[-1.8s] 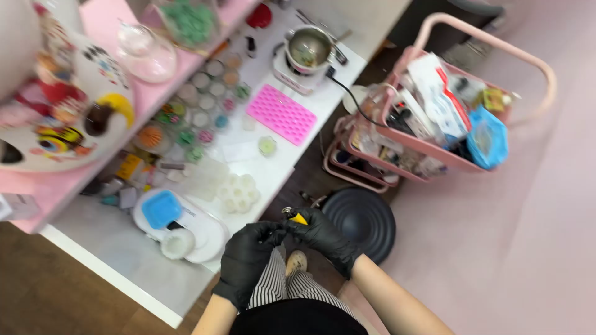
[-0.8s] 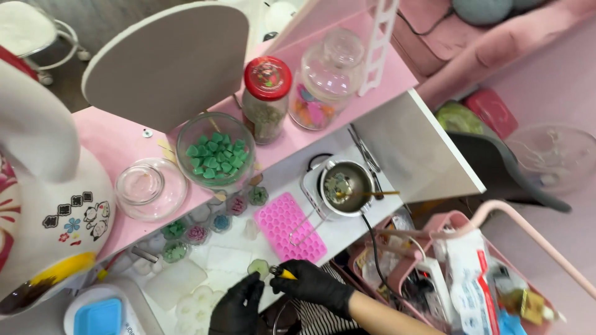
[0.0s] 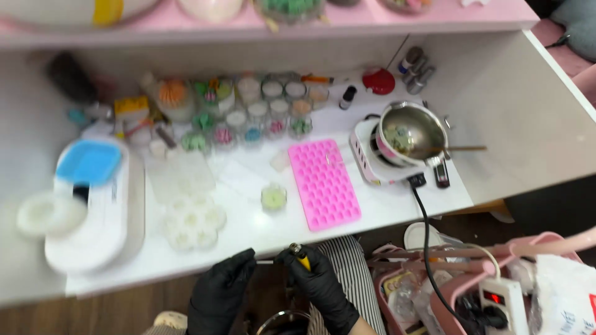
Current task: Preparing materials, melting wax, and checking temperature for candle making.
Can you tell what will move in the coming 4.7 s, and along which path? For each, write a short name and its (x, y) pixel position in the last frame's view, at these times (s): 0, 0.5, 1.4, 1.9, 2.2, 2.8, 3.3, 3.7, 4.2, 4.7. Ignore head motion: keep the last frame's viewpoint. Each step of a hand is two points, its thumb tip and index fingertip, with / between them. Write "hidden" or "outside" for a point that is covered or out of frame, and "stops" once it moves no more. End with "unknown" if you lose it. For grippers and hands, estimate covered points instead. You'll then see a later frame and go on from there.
yellow lighter: (302, 258) (310, 284) (290, 218) (269, 199) (268, 201) (265, 211) (264, 214) stops
white candle wick: (264, 262) (282, 280) (254, 218) (246, 196) (245, 201) (245, 206) (243, 207) (239, 208) stops
left hand: (250, 271)/(248, 255) (263, 289)/(258, 272) (256, 226)/(247, 209) (243, 211)/(228, 194) (242, 214)/(229, 199) (243, 220)/(228, 206) (240, 220)/(225, 208) (237, 220)/(223, 208) stops
right hand: (287, 258)/(282, 259) (311, 277)/(297, 282) (293, 195)/(287, 237) (267, 175)/(275, 215) (269, 179)/(277, 217) (267, 190)/(263, 227) (264, 193)/(262, 226) (263, 195)/(260, 224) (268, 193)/(260, 212) (259, 196)/(264, 229)

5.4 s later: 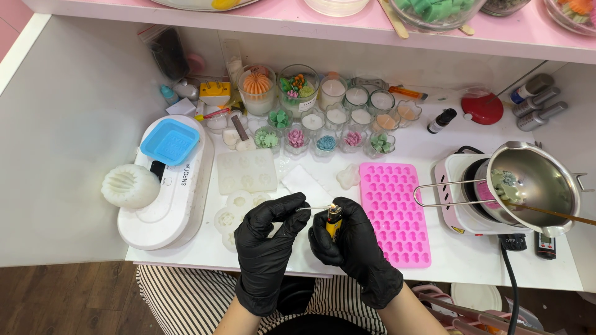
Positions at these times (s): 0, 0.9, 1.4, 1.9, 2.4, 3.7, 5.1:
yellow lighter: (333, 223) (332, 224) (395, 256) (447, 246) stops
white candle wick: (313, 208) (312, 208) (317, 209) (330, 219) (335, 219) stops
left hand: (307, 218)/(298, 199) (306, 218)/(297, 199) (312, 218)/(304, 201) (326, 227)/(319, 214) (331, 227)/(325, 211) stops
right hand: (337, 201)/(332, 236) (336, 202)/(333, 242) (414, 246)/(394, 234) (449, 261)/(453, 234) (443, 255)/(453, 236) stops

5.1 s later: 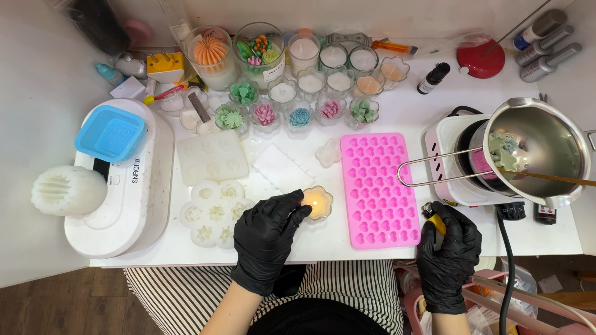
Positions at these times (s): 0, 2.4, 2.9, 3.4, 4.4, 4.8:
white candle wick: (308, 203) (276, 264) (197, 234) (177, 215) (291, 228) (287, 231)
left hand: (306, 209)/(298, 193) (223, 234)/(245, 210) (154, 228)/(181, 201) (143, 221)/(151, 192) (278, 234)/(295, 222) (282, 232)/(296, 223)

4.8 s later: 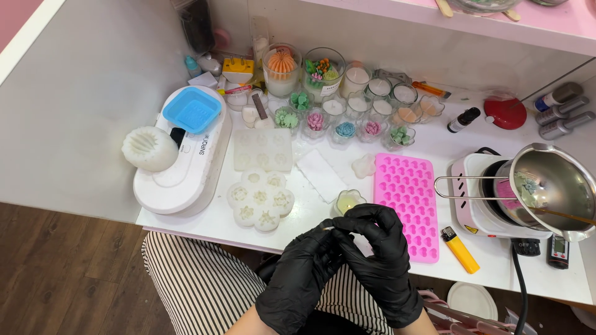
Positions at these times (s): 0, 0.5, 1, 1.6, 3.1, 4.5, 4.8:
white candle wick: (329, 228) (334, 219) (290, 202) (368, 13) outside hidden hidden
left hand: (321, 230)/(334, 225) (317, 228)/(335, 225) (284, 206)/(296, 203) (348, 14)/(362, 25) outside (360, 232)/(344, 173) (362, 228)/(346, 173)
right hand: (337, 239)/(341, 220) (338, 228)/(338, 218) (304, 216)/(303, 197) (355, 210)/(353, 196) (340, 203)/(337, 193) (409, 233)/(407, 219) (436, 231)/(436, 219)

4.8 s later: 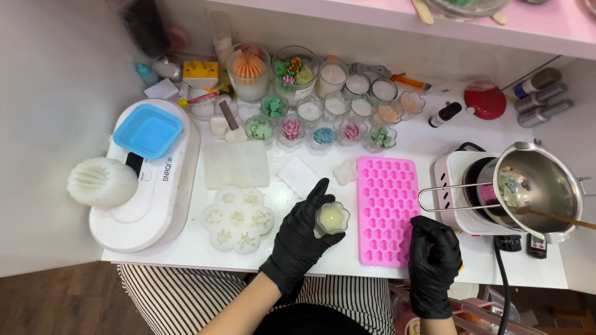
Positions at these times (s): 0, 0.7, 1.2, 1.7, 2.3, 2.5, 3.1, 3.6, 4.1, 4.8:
pale green candle in flower-shaped glass: (332, 219) (335, 195) (342, 193) (341, 193) (339, 193) (337, 195) (335, 200) (330, 202) stops
left hand: (342, 237)/(323, 181) (351, 217)/(315, 148) (362, 216)/(322, 137) (361, 217)/(321, 138) (360, 219)/(320, 142) (358, 221)/(320, 144) (352, 222)/(321, 151) (346, 227)/(310, 152) (345, 228)/(309, 154) (345, 231)/(310, 157)

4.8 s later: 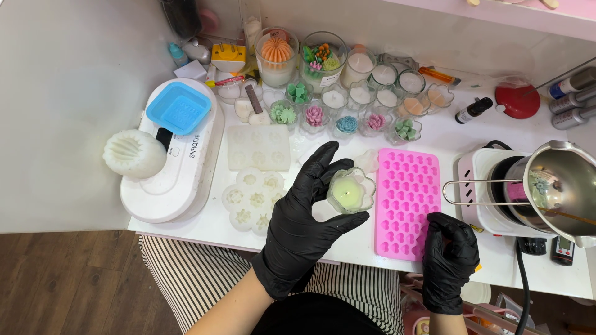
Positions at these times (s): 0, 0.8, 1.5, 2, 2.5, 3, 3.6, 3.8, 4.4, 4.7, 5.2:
pale green candle in flower-shaped glass: (350, 192) (383, 156) (471, 125) (462, 131) (475, 130) stops
long gold stirring spoon: (570, 216) (570, 216) (570, 216) (570, 216) (570, 216) (573, 222) (580, 207) outside (583, 214) (577, 206) outside
left hand: (364, 219)/(332, 144) (390, 181)/(368, 112) (457, 153)/(469, 93) (442, 155)/(467, 113) (444, 146)/(465, 111) (359, 196)/(361, 186) (350, 196)/(355, 186) stops
right hand: (434, 225)/(434, 217) (439, 227)/(439, 218) (430, 234)/(432, 222) (427, 235)/(431, 222) (447, 246)/(451, 238) outside outside outside outside outside outside

